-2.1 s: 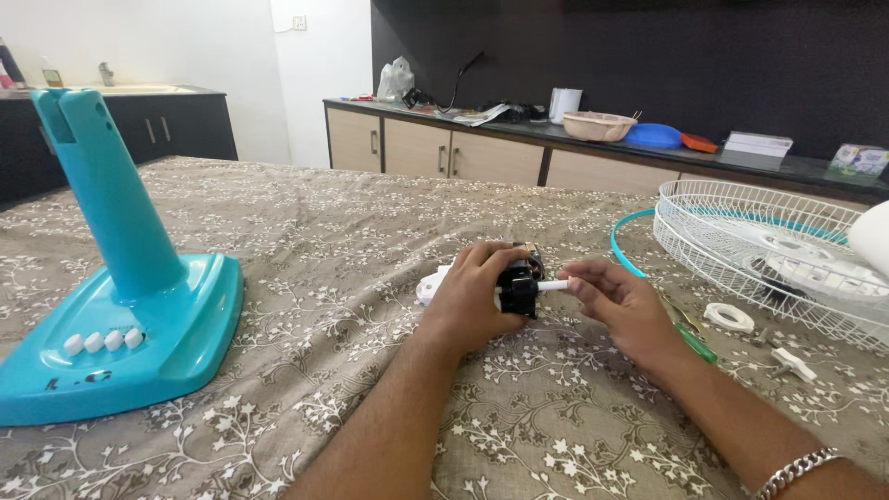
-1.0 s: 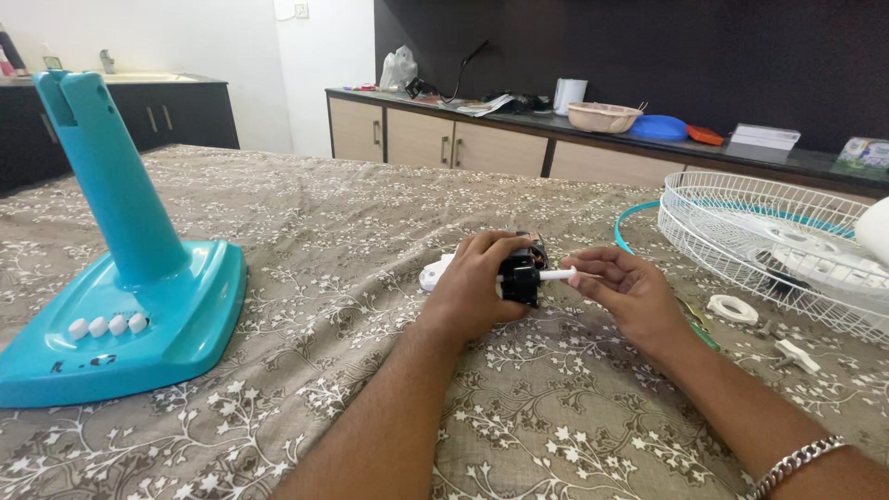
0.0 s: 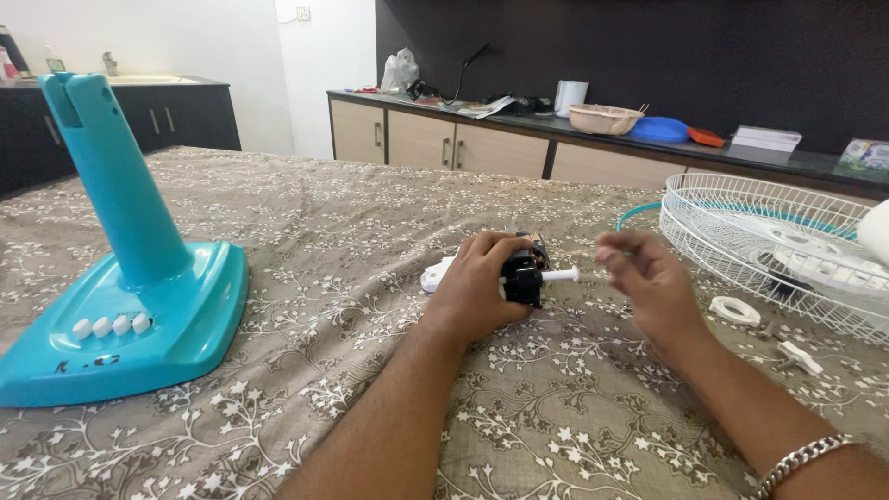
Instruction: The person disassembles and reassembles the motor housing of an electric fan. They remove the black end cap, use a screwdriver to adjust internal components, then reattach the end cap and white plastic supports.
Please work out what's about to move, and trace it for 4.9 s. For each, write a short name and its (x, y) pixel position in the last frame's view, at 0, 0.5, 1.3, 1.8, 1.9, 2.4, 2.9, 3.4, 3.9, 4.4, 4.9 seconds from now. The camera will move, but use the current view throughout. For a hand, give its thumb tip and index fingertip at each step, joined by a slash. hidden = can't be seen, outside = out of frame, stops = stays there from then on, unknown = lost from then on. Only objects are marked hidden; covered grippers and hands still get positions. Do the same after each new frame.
flat brass link strip: (690, 307) (690, 307) (690, 307) (683, 300) (683, 300) (702, 250) (639, 268) (667, 281) (646, 287) hidden hidden
left hand: (528, 318)/(526, 241) (533, 326)/(523, 240) (543, 320)/(518, 239) (533, 322)/(501, 230) (535, 321)/(501, 230) (535, 328)/(500, 229) (511, 248)/(495, 247) stops
right hand: (611, 259)/(606, 251) (676, 253)/(688, 259) (700, 270)/(709, 284) (672, 306)/(688, 303) (673, 307)/(685, 302) (717, 230)/(691, 247) (657, 243)/(639, 252) (663, 272)/(665, 270) (649, 293)/(652, 287) (635, 297)/(637, 290) (623, 308)/(626, 304)

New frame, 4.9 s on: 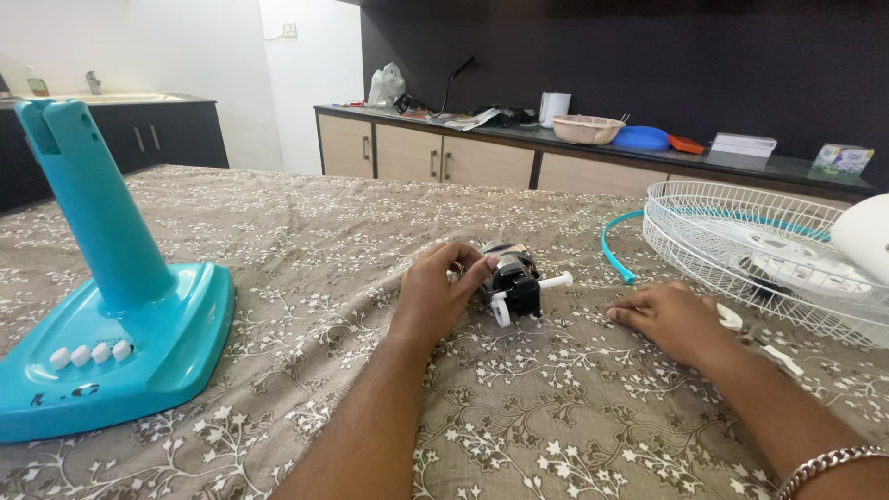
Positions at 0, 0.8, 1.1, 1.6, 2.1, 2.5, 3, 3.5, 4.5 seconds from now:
fan motor with white plastic fittings: (510, 281) (507, 280) (509, 281) (508, 281) (518, 290) (522, 294) (518, 289) (516, 278) (512, 283)
left hand: (494, 262)/(480, 267) (482, 253)/(474, 261) (481, 250)/(474, 257) (488, 251)/(474, 253) (556, 287)/(558, 256) (554, 286)/(555, 274) (537, 282)/(535, 271) (531, 303)/(527, 289) (522, 335)/(498, 248)
right hand: (610, 318)/(613, 313) (592, 315)/(582, 305) (572, 338)/(551, 324) (576, 318)/(569, 309) (579, 274)/(588, 269) (574, 273)/(578, 270) (566, 284)/(551, 273) (552, 300)/(543, 298) (555, 294)/(544, 284)

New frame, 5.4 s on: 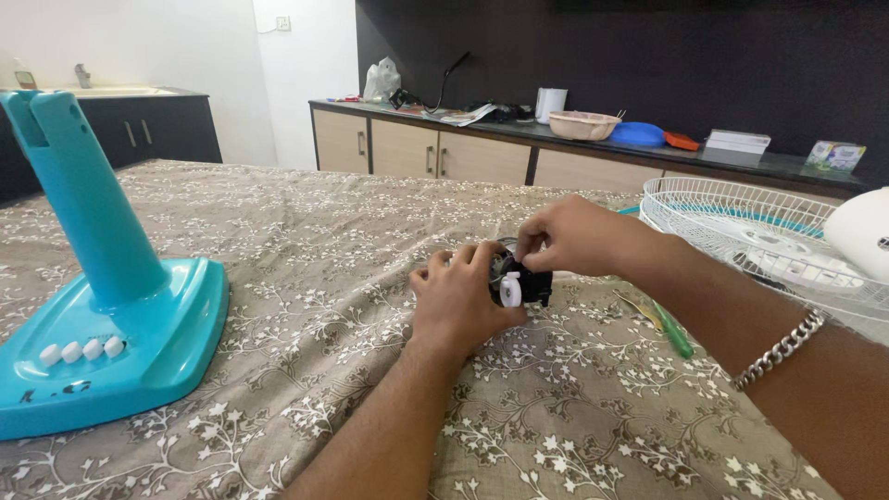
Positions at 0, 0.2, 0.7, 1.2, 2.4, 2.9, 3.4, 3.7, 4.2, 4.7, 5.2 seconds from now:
green-handled screwdriver: (671, 329) (671, 329) (677, 330) (680, 331) (567, 229) (551, 255) (548, 258) (547, 251) (544, 252) (534, 256) (532, 259)
left hand: (520, 325)/(494, 249) (520, 323)/(490, 251) (519, 318)/(489, 250) (521, 305)/(488, 245) (527, 310)/(497, 240) (525, 305)/(496, 239) stops
right hand: (531, 265)/(522, 256) (521, 266)/(516, 257) (507, 258)/(499, 241) (650, 309)/(673, 310) (554, 232)/(578, 209) (537, 259)/(539, 242) (539, 261)/(541, 246) (533, 255)/(546, 217) (537, 256)/(533, 217) (533, 261)/(532, 224) (539, 271)/(534, 224)

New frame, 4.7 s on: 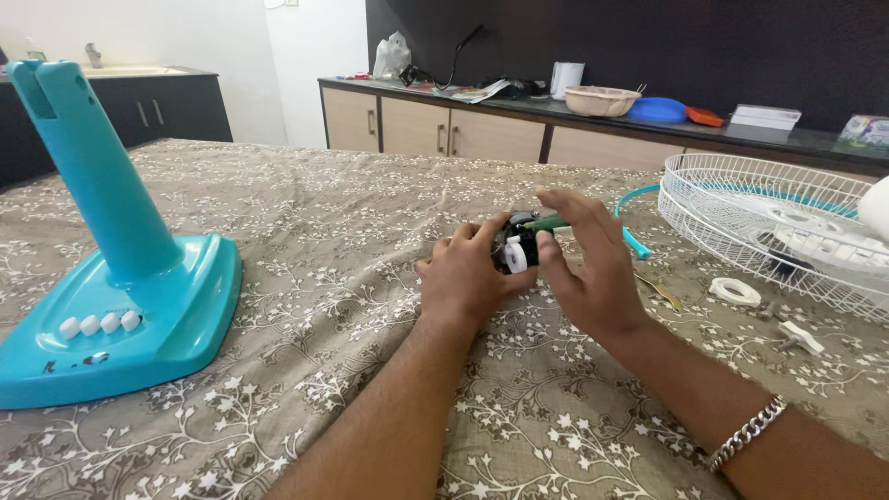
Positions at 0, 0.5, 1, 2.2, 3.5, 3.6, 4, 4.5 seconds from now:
right hand: (543, 236)/(542, 197) (549, 247)/(545, 197) (537, 242)/(530, 197) (542, 252)/(530, 213) (532, 243)/(531, 195) (539, 246)/(532, 194) (537, 240)/(531, 200) (529, 241)/(524, 199)

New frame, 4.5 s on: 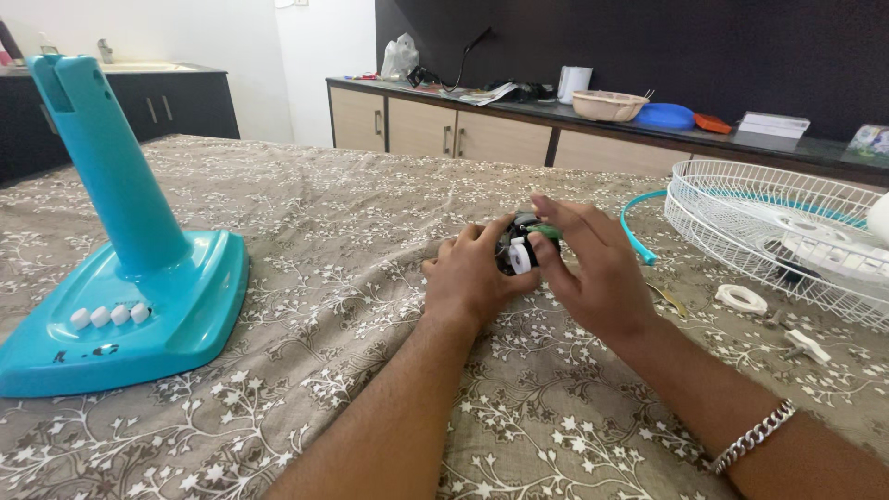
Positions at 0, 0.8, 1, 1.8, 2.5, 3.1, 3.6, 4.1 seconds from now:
green-handled screwdriver: (543, 231) (546, 228) (542, 228) (538, 230) (549, 229) hidden hidden (574, 191)
right hand: (538, 245)/(534, 202) (545, 244)/(542, 203) (548, 240)/(539, 199) (540, 242)/(532, 214) (549, 241)/(544, 204) (538, 244)/(520, 217) (534, 244)/(527, 221) (561, 179)/(583, 151)

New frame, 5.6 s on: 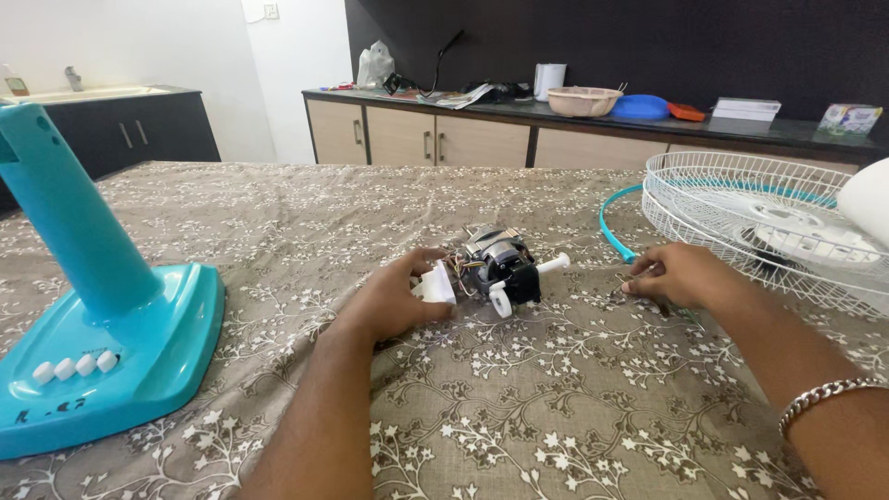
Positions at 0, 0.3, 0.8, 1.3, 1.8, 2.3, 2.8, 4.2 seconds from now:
fan motor with white plastic fittings: (496, 268) (497, 267) (500, 270) (505, 264) (510, 262) (510, 262) (517, 262) (514, 250)
flat brass link strip: (628, 282) (636, 285) (635, 237) hidden hidden hidden hidden hidden
left hand: (452, 318)/(441, 256) (453, 304)/(441, 252) (453, 327)/(444, 262) (464, 330)/(460, 250) (475, 301)/(465, 249) (462, 296)/(468, 249) (487, 302)/(482, 253) (507, 265)/(494, 221)
right hand: (626, 293)/(635, 277) (637, 284)/(640, 280) (634, 217)/(629, 242) (550, 280)/(572, 265) (542, 278)/(563, 267) (545, 275)/(567, 273) (558, 258)/(568, 272) (571, 243)/(562, 254)

